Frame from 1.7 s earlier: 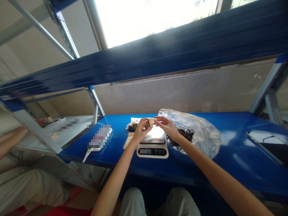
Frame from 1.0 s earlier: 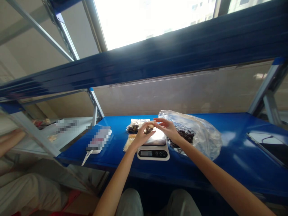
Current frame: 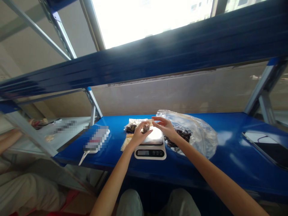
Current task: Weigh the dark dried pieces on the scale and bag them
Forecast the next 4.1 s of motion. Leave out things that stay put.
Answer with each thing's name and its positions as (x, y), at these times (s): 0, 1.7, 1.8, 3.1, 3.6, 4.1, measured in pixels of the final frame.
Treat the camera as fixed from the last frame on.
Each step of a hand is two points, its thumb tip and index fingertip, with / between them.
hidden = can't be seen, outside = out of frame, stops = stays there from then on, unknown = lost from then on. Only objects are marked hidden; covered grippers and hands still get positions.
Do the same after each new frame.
small clear zip bag: (145, 128) (134, 126) (134, 125) (125, 156) (123, 166) (117, 160)
small clear plastic cup: (152, 122) (155, 125) (155, 126) (146, 139) (141, 144) (144, 140)
left hand: (153, 130)/(151, 125) (129, 117)/(136, 121) (130, 117)/(136, 121) (135, 155)/(128, 141) (127, 163)/(125, 142) (126, 162)/(121, 141)
right hand: (153, 123)/(151, 119) (151, 130)/(153, 121) (152, 130)/(153, 121) (130, 154)/(128, 145) (101, 191)/(110, 178) (110, 181)/(110, 165)

